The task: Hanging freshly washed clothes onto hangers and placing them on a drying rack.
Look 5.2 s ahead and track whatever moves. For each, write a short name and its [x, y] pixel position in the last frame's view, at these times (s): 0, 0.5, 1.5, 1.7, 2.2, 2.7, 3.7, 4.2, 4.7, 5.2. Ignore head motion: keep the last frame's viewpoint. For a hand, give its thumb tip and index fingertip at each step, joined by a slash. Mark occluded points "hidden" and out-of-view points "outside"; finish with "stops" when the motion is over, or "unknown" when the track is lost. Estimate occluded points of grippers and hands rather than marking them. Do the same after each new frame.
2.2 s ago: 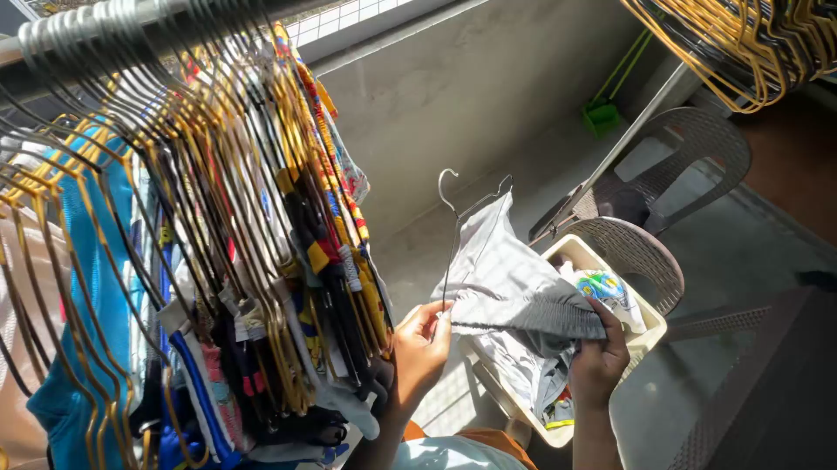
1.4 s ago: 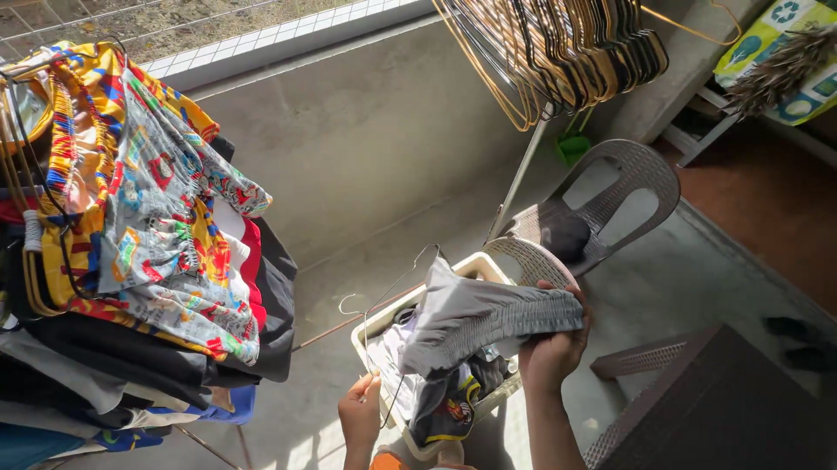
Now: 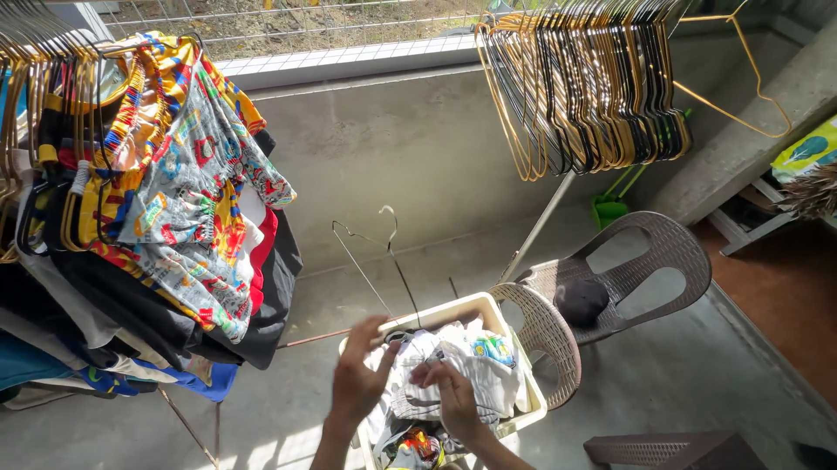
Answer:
black wire hanger: [390, 287] [508, 100] [506, 112] [502, 109] hidden hidden hidden hidden hidden hidden
small red garment: [263, 255] [263, 255] [263, 255] [263, 255] [263, 255] [263, 255] [263, 255] [263, 255] [263, 255] [395, 190]
light blue cartoon-print pants: [209, 196] [209, 196] [257, 198] [312, 191] [408, 277] stops
yellow, red and blue patterned garment: [141, 124] [141, 124] [205, 120] [279, 124] [425, 104] stops
bunch of small dark and white clothes on hangers: [85, 274] [115, 218] [189, 230] [265, 222] [436, 168] [245, 231] stops
bunch of teal, blue and pastel clothes on hangers: [59, 366] [59, 366] [59, 366] [59, 366] [59, 366] [136, 217] [198, 225] stops
bunch of gray, white and orange clothes on hangers: outside outside outside outside outside outside outside [44, 285] [12, 261] [12, 261]
left hand: [397, 344]/[384, 318] [134, 133]/outside [169, 169]/[120, 114] [249, 158]/[193, 99] [366, 117]/[317, 81] [87, 201]/outside outside [149, 141]/[97, 96] outside outside
right hand: [440, 370]/[426, 384] [543, 164]/[525, 184] [525, 187]/[527, 165] [497, 202]/[516, 168] [471, 239]/[489, 209] [540, 319]/[551, 300] [529, 409]/[527, 400] [461, 254]/[465, 238] [428, 124]/[437, 91] [472, 131]/[472, 108]

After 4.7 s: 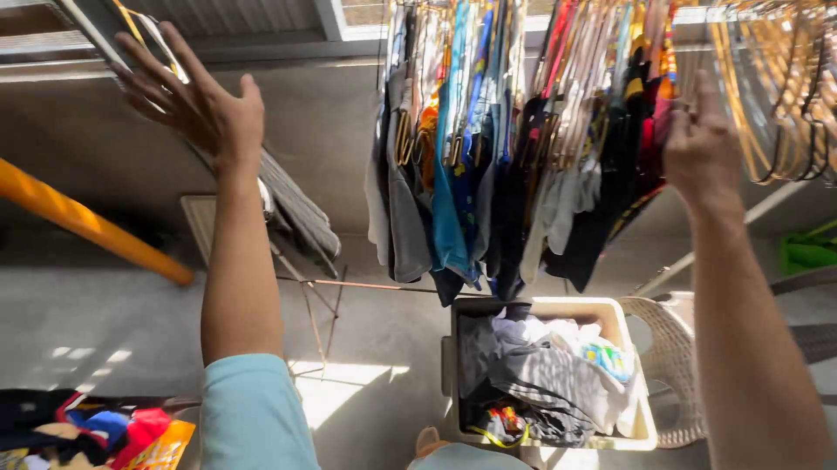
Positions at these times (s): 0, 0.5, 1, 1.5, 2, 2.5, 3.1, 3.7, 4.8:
small red garment: [657, 117] [672, 171] [693, 152] [674, 153] [662, 155] [666, 157] [675, 191] [634, 405] [546, 373]
gold wire hanger: hidden hidden [733, 68] [718, 60] [706, 55] [703, 61] [738, 101] [699, 379] [605, 406]
black white-trimmed tank top on hanger: [268, 183] [243, 178] [364, 154] [376, 141] [339, 114] stops
left hand: [247, 83]/[160, 24] [211, 119]/[212, 104] [349, 154]/[354, 126] [363, 144]/[369, 102] [388, 240]/[376, 199] [544, 368]/[559, 340] [508, 363]/[516, 335] [562, 380]/[548, 331] [508, 360]/[502, 359]
right hand: [676, 106]/[698, 71] [734, 122]/[746, 95] [744, 105]/[757, 106] [700, 114]/[734, 105] [739, 97]/[746, 100] [745, 88]/[746, 80] [784, 162]/[773, 133] outside [645, 420]/[643, 403]

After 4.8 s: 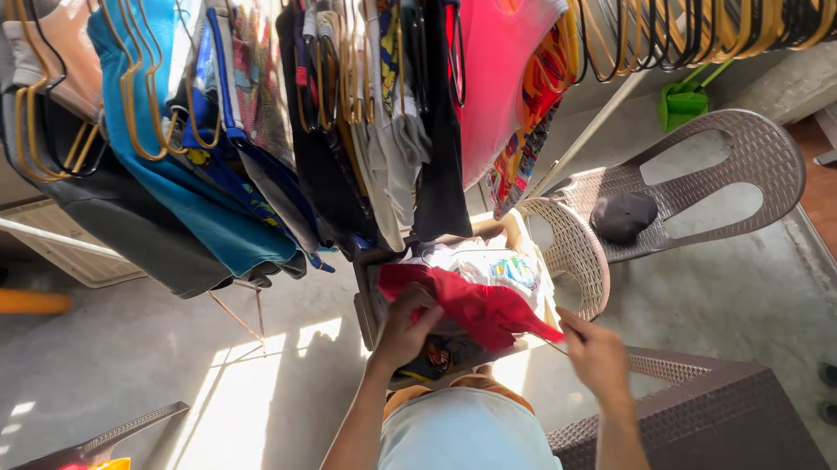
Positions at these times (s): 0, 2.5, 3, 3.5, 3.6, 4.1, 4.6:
small red garment: [471, 303] hidden [421, 327] stops
gold wire hanger: [530, 320] outside hidden hidden hidden hidden hidden
light blue cartoon-print pants: [521, 163] [521, 163] [527, 19] outside outside [508, 279] [467, 339]
black wire hanger: hidden hidden outside outside outside [515, 244] [480, 291]
right hand: [566, 324]/[563, 308] outside outside outside outside [539, 304]/[537, 278] [530, 346]/[517, 322]

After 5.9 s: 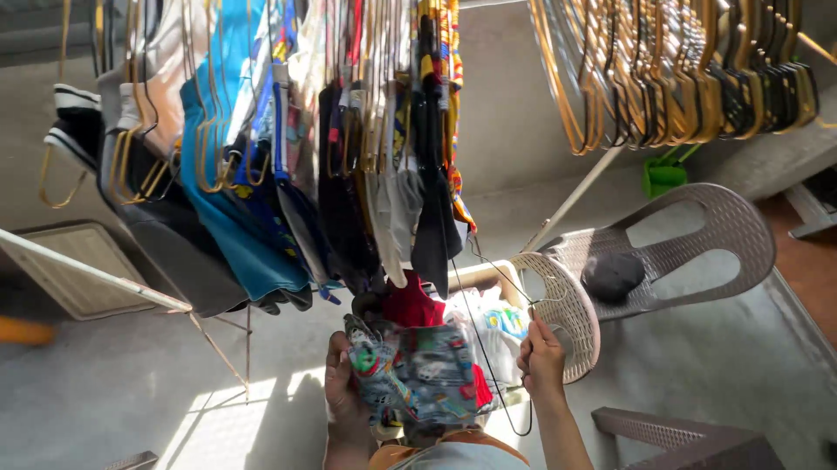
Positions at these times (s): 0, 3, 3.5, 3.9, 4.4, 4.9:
light blue cartoon-print pants: [418, 372] [391, 367] stops
black wire hanger: [504, 333] [515, 29] hidden hidden hidden hidden
yellow, red and blue patterned garment: [450, 104] [450, 104] [450, 104] [428, 87] [475, 174] [438, 310]
gold wire hanger: hidden hidden hidden [440, 20] [539, 82] [459, 307]
bunch of small dark and white clothes on hangers: [386, 163] [386, 163] [365, 166] [303, 181] stops
right hand: [534, 327]/[532, 313] [554, 89]/[587, 54] [385, 70]/[435, 2] [434, 49]/[433, 43] [562, 162]/[553, 130] [450, 342]/[448, 335]

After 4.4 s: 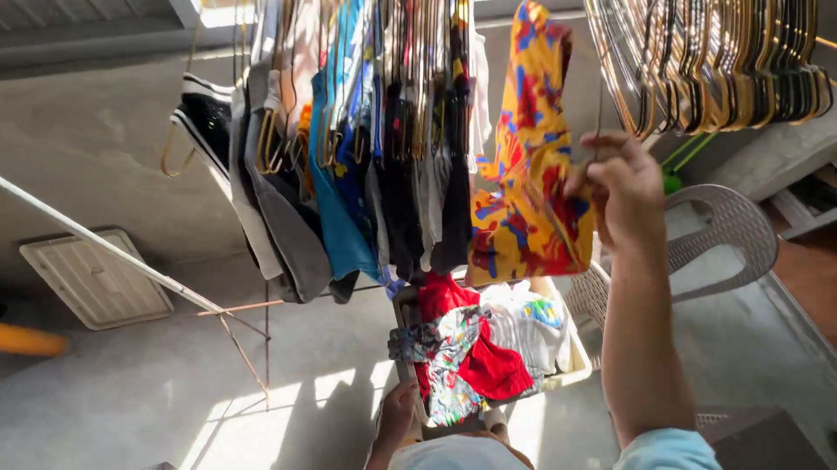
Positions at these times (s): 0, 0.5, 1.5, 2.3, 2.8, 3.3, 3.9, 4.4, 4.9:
yellow, red and blue patterned garment: [530, 176] [477, 309] [440, 353] [506, 362] stops
gold wire hanger: [575, 104] [486, 311] [532, 334] [568, 368] [535, 335] [557, 333] [547, 152] [593, 80] [603, 85]
white tank top: [479, 98] [479, 98] [479, 98] [479, 98] [479, 98] [479, 98] [479, 98] [407, 148] [368, 135]
gold wire hanger: hidden hidden hidden hidden [393, 31] [393, 31] [393, 31] [367, 43] [332, 39]
bunch of small dark and white clothes on hangers: [421, 157] [421, 157] [421, 157] [421, 157] [356, 168] [230, 153] [316, 158] [325, 189] [325, 189]
bunch of teal, blue and pastel clothes on hangers: [343, 157] [343, 157] [343, 157] [343, 157] [299, 162] [148, 143] [288, 186] stops
left hand: [414, 392]/[415, 380] [477, 382]/[471, 341] [415, 398]/[412, 396] [477, 301]/[478, 285] [352, 148]/[351, 123] [243, 154]/[249, 124] [327, 143]/[322, 106] [336, 98]/[319, 106] [286, 83]/[280, 85]
right hand: [596, 169]/[587, 143] [480, 345]/[477, 338] [528, 330]/[513, 330] [581, 390]/[568, 372] [556, 357]/[545, 339] [581, 372]/[575, 355] [588, 166]/[580, 145] [612, 78]/[623, 66] [661, 150]/[687, 119]

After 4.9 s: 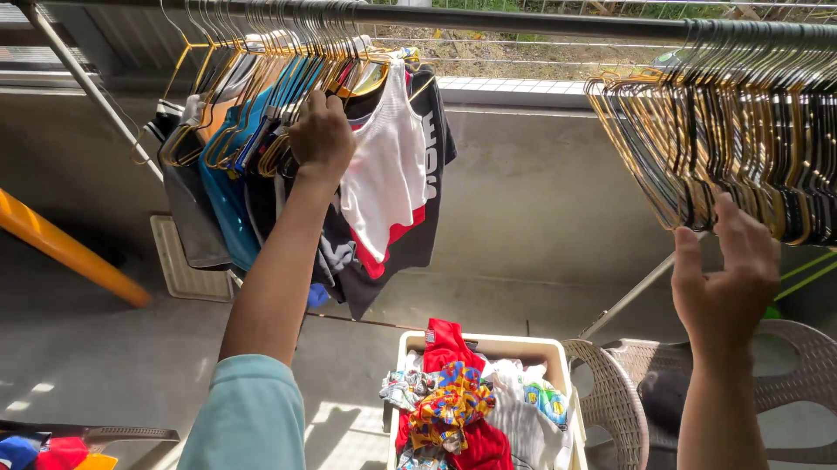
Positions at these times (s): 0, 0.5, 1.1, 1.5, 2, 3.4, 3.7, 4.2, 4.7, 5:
white tank top: [385, 163] [438, 238] [474, 379] [475, 389] [474, 384] [459, 383] [481, 375] stops
gold wire hanger: [364, 81] [460, 216] [483, 371] [493, 375] [489, 378] [455, 347] [513, 391] [530, 383] [626, 400] [534, 388]
left hand: [341, 111]/[335, 113] [394, 269]/[389, 264] [432, 421]/[431, 413] [430, 411]/[422, 405] [409, 415]/[408, 396] [396, 385]/[400, 379] [453, 414]/[456, 408] [425, 394]/[429, 385] [441, 414]/[438, 399] [454, 394]/[445, 363]
right hand: [689, 231]/[724, 202] [610, 339]/[612, 323] [494, 361]/[491, 357] [507, 362]/[501, 371] [511, 366]/[504, 370] [494, 386]/[492, 383] [568, 378]/[551, 358] [649, 408]/[634, 395] [668, 400]/[658, 391] [680, 409]/[656, 397]

